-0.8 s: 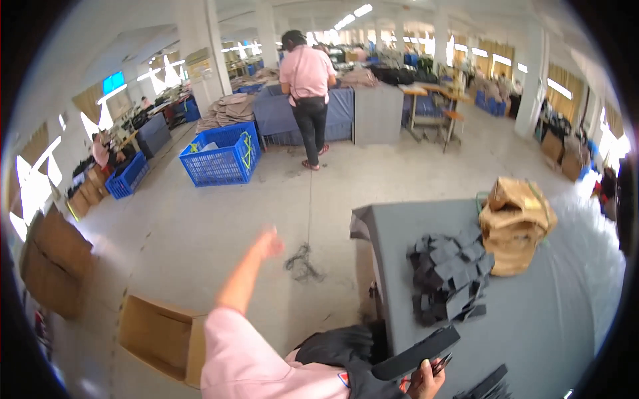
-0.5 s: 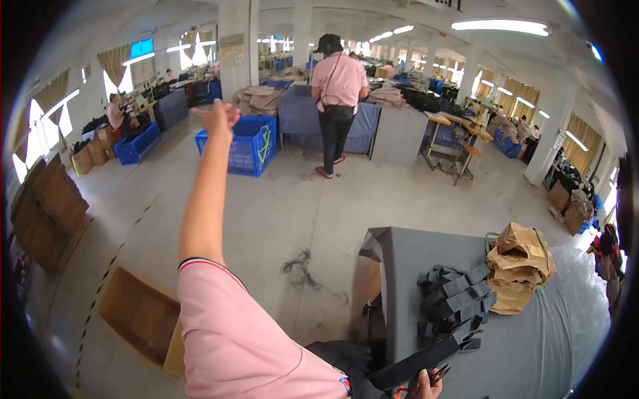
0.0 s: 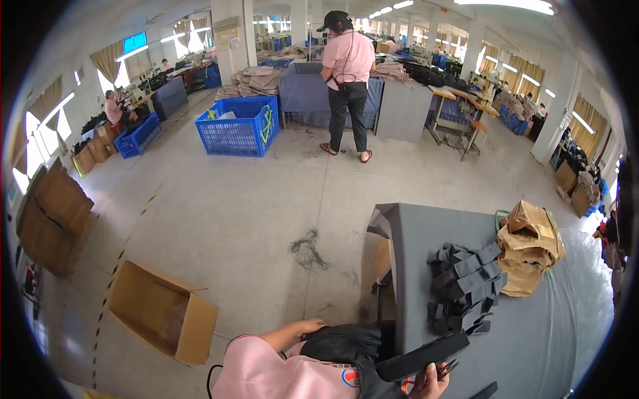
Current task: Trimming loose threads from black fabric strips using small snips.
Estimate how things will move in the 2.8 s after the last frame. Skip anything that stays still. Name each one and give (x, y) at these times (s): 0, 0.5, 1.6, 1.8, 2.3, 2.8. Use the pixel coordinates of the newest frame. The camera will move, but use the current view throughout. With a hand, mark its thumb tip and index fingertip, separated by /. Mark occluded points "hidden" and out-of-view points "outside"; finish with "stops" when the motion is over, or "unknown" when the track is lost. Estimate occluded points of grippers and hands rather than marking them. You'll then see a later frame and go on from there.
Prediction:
stack of black fabric strips: (423, 356) (425, 364) (432, 373) stops
small thread snips: (444, 370) (445, 378) (445, 390) stops
left hand: (326, 330)/(322, 325) (317, 331)/(307, 339) (353, 307)/(344, 309) (417, 307)/(416, 307) (428, 346)/(427, 345) (431, 354)/(431, 353)
right hand: (431, 362)/(435, 364) (433, 371)/(437, 373) (434, 384)/(437, 389) stops

